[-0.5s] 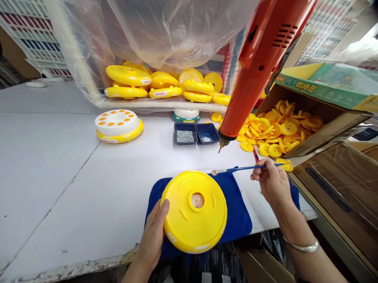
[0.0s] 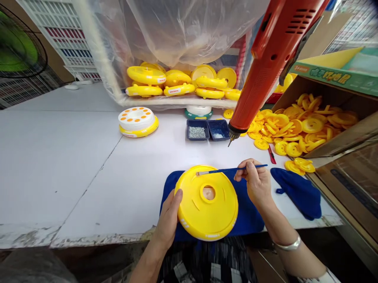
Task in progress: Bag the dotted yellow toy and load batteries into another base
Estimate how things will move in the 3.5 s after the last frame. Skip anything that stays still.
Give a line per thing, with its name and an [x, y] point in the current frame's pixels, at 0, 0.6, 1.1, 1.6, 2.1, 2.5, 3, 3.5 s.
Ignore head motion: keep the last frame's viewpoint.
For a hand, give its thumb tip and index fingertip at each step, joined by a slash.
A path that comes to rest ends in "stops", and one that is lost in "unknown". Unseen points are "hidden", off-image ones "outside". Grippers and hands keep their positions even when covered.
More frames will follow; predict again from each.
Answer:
thin blue paintbrush: [232, 169] [226, 173] [261, 185] [259, 184] [257, 188] [261, 194] [238, 201] [234, 200]
right hand: [249, 161]/[242, 168] [246, 163]/[239, 170] [278, 175]/[274, 183] [275, 175]/[271, 184] [272, 175]/[270, 184] [274, 179]/[273, 188] [255, 190]/[251, 197] [256, 191]/[252, 198]

